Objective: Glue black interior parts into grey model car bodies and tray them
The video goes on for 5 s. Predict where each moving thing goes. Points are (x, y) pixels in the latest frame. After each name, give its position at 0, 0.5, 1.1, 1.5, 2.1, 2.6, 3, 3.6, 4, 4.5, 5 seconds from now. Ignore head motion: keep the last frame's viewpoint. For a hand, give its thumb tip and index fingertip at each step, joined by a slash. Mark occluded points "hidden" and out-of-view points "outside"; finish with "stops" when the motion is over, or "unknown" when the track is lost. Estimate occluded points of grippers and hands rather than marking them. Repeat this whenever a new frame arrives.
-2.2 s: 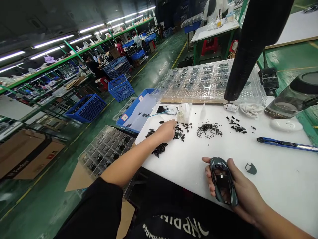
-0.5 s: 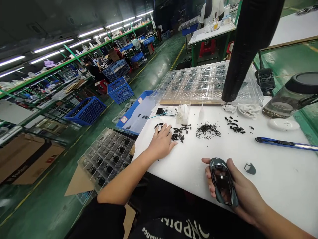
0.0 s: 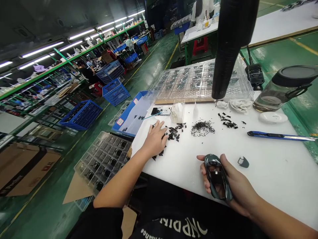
grey model car body: (217, 177) (218, 178) (217, 180) (219, 177) (220, 178) (219, 176) (218, 177) (217, 179) (218, 180) (222, 186) (208, 167)
small black interior part: hidden hidden hidden hidden (192, 141) (195, 144) (195, 146) (214, 163) (215, 163) hidden hidden
left hand: (168, 136)/(168, 131) (176, 142)/(172, 131) (184, 133)/(187, 130) (179, 136)/(180, 138) (190, 142)/(193, 136) (194, 145)/(193, 142) (194, 148)/(192, 146) (208, 167)/(217, 168) (207, 166)/(218, 169) (204, 176)/(221, 155) (198, 168)/(206, 147)
right hand: (216, 154)/(199, 157) (216, 154)/(199, 157) (218, 154)/(201, 158) (221, 153)/(202, 157) (221, 153)/(201, 156) (221, 152)/(201, 155) (219, 153)/(200, 155) (218, 153)/(204, 173) (219, 153)/(204, 172) (218, 152)/(196, 165) (210, 165)/(209, 154)

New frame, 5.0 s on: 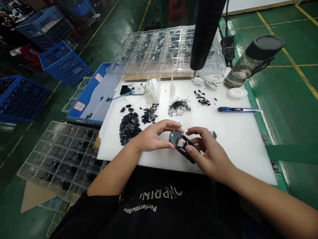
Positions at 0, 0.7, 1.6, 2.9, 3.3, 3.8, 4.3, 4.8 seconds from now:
grey model car body: (185, 146) (184, 143) (177, 148) (184, 152) stops
black electric screwdriver: (207, 32) (207, 32) (207, 32) (178, 63) (183, 65) (200, 72) (202, 74) (202, 76)
left hand: (175, 148)/(183, 126) (176, 143)/(180, 128) (175, 130)/(173, 136) unknown
right hand: (186, 144)/(185, 132) (180, 149)/(180, 138) (178, 133)/(169, 134) (192, 137)/(185, 136) (192, 137)/(185, 136) (191, 136)/(187, 134) (193, 136)/(188, 138) (192, 137)/(189, 139)

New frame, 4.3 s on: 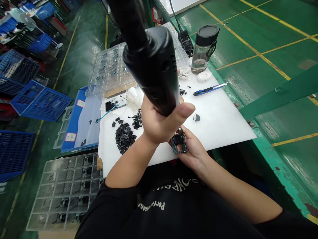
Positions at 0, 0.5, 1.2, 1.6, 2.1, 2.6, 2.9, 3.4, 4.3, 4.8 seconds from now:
grey model car body: (178, 141) (179, 142) (179, 142) (178, 135) (170, 136) (174, 136) stops
black electric screwdriver: (157, 73) (158, 75) (161, 80) (99, 59) (147, 84) (134, 80) (122, 69) (82, 55) (94, 53) (111, 39)
left hand: (194, 102)/(183, 81) (196, 99)/(184, 96) (201, 105)/(184, 95) (122, 71)/(130, 58) (159, 86)/(154, 80) (146, 84)/(146, 73) (125, 81)/(135, 63) unknown
right hand: (179, 124)/(175, 126) (179, 125)/(176, 127) (179, 124)/(176, 125) (174, 128)/(175, 132) (164, 142)/(167, 138) (168, 115)/(167, 119) (168, 114)/(166, 117) (165, 104)/(170, 114) (169, 110)/(174, 116) (186, 102)/(175, 115)

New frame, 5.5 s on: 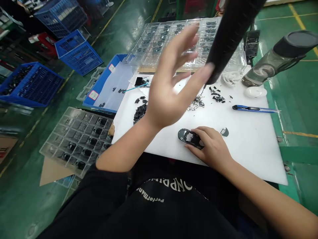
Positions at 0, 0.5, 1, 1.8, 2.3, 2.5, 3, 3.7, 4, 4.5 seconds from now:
grey model car body: (191, 138) (199, 152) (197, 156) (199, 158) (203, 155) (203, 156) (200, 157) (198, 154) (199, 153) (197, 155)
black electric screwdriver: (232, 35) (265, 11) stops
left hand: (184, 117)/(182, 93) (193, 147)/(195, 136) (191, 152)/(198, 147) (190, 154)/(192, 150) (192, 147)/(192, 134) (193, 147)/(192, 141) (191, 148)/(194, 139) (194, 150)/(194, 139) (194, 151)/(198, 142) (187, 156)/(191, 150)
right hand: (187, 143)/(192, 131) (205, 146)/(193, 158) (202, 160)/(192, 163) (195, 166)/(187, 156) (209, 149)/(194, 159) (211, 148)/(192, 156) (208, 147)/(193, 159) (204, 152)/(194, 164) (199, 159)/(192, 161) (192, 166)/(190, 144)

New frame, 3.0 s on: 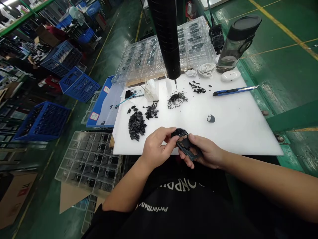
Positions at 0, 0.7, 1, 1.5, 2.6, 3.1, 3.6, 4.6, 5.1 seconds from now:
grey model car body: (185, 144) (182, 139) (184, 137) (183, 139) (179, 136) (186, 126) (184, 136) (178, 142) (178, 142)
left hand: (176, 138)/(176, 130) (178, 139)/(176, 130) (179, 140)/(177, 131) (175, 147)/(176, 140) (172, 148)/(171, 134) (183, 132)/(179, 124) (175, 146)/(173, 131) (180, 156)/(173, 145) (178, 156)/(173, 145)
right hand: (188, 133)/(180, 148) (185, 138)/(183, 153) (183, 146)/(181, 151) (181, 155)/(177, 136) (181, 151)/(177, 131) (184, 135)/(183, 145) (180, 152)/(179, 133) (179, 155)/(176, 137) (179, 155)/(177, 135)

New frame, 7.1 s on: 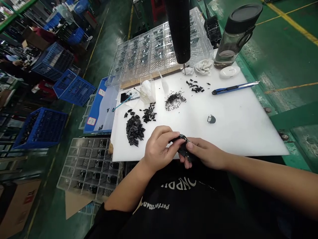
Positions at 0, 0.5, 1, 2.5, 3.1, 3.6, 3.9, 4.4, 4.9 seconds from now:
left hand: (182, 140)/(181, 134) (176, 142)/(179, 132) (176, 141)/(175, 131) (177, 141)/(177, 130) (178, 141)/(176, 130) (179, 140)/(178, 136) (177, 141)/(176, 130) (178, 140)/(177, 135) (177, 138)/(177, 128)
right hand: (184, 144)/(183, 156) (192, 135)/(181, 153) (190, 134)/(184, 159) (189, 133)/(185, 159) (190, 133)/(180, 153) (190, 134)/(178, 152) (190, 132)/(185, 159) (190, 134)/(180, 155) (190, 133)/(179, 153)

